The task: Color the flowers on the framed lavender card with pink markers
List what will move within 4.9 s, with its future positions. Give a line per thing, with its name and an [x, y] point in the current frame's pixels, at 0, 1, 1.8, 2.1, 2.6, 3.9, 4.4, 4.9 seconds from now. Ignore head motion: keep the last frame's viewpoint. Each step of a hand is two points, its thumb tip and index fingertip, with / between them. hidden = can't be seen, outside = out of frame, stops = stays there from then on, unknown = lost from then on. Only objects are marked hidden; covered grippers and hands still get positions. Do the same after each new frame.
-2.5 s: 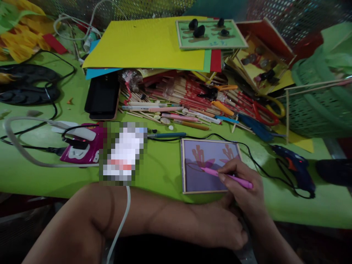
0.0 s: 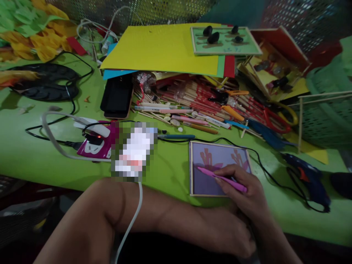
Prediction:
pink marker: [222, 179] [224, 178] [238, 184] [240, 185] [236, 182] [233, 181] [225, 179] [221, 178]
right hand: [217, 178]/[216, 176] [222, 177]/[221, 178] [232, 179]/[233, 184] [234, 180]/[235, 186] [230, 178]/[229, 182] [227, 176]/[227, 179] [219, 177]/[219, 176] [218, 179]/[216, 177]

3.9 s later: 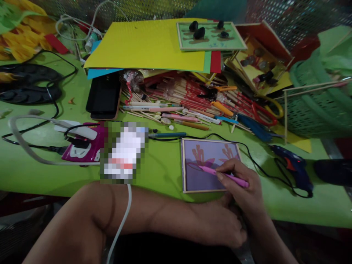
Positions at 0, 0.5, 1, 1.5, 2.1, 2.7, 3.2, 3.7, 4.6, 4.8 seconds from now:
pink marker: [224, 176] [216, 174] [212, 174] [211, 174] [216, 174] [224, 177] [228, 179] [225, 177] [212, 173] [214, 175]
right hand: [217, 172]/[218, 175] [211, 173]/[211, 172] [209, 175]/[208, 173] [208, 175]/[206, 172] [212, 173]/[212, 173] [219, 173]/[219, 177] [223, 174]/[224, 180] [220, 173]/[219, 177] [209, 174]/[207, 172] [210, 175]/[209, 174]

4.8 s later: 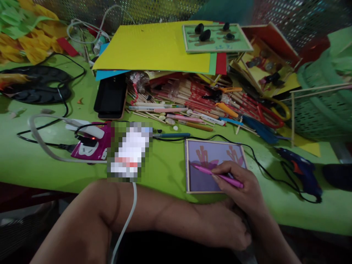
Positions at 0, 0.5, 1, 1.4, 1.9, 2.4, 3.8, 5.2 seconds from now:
pink marker: [218, 176] [218, 175] [227, 178] [231, 179] [232, 178] [223, 175] [217, 175] [221, 176]
right hand: [214, 176]/[213, 175] [214, 175]/[213, 174] [222, 174]/[221, 177] [226, 175]/[227, 180] [226, 175]/[226, 180] [218, 172]/[219, 175] [214, 175]/[213, 174] [217, 174]/[217, 175]

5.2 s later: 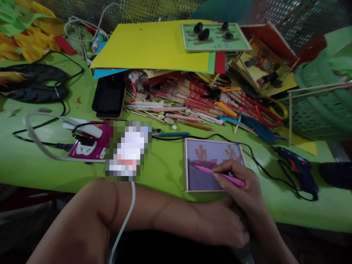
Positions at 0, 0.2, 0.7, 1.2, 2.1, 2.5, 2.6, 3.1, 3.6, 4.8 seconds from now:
pink marker: [219, 175] [224, 176] [230, 178] [230, 178] [219, 175] [220, 175] [223, 176] [230, 179] [229, 178] [219, 175]
right hand: [216, 173]/[215, 174] [219, 172]/[219, 175] [225, 173]/[226, 179] [224, 173]/[225, 178] [214, 173]/[214, 173] [216, 173]/[216, 175] [218, 173]/[218, 175] [224, 174]/[225, 179] [224, 174]/[225, 178] [214, 174]/[215, 174]

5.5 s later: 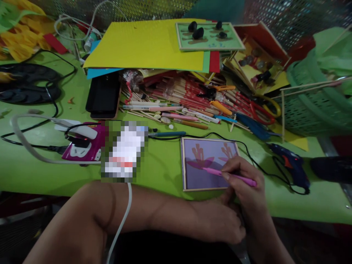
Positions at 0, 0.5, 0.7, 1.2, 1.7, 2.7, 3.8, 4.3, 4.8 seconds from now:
pink marker: [229, 176] [227, 176] [225, 174] [224, 173] [216, 172] [265, 161] [276, 171] [274, 171] [271, 170]
left hand: [232, 226]/[231, 226] [232, 224]/[230, 226] [231, 224]/[231, 226] [231, 225]/[231, 226] [232, 226]/[231, 228] [229, 223]/[228, 224] [224, 225]/[222, 219] [230, 227]/[225, 222] [229, 224]/[228, 224]
right hand: [223, 172]/[225, 177] [222, 172]/[223, 176] [220, 170]/[220, 174] [219, 169]/[220, 173] [211, 170]/[211, 170] [264, 160]/[267, 156] [276, 168]/[274, 163] [271, 169]/[272, 163] [266, 168]/[268, 162]

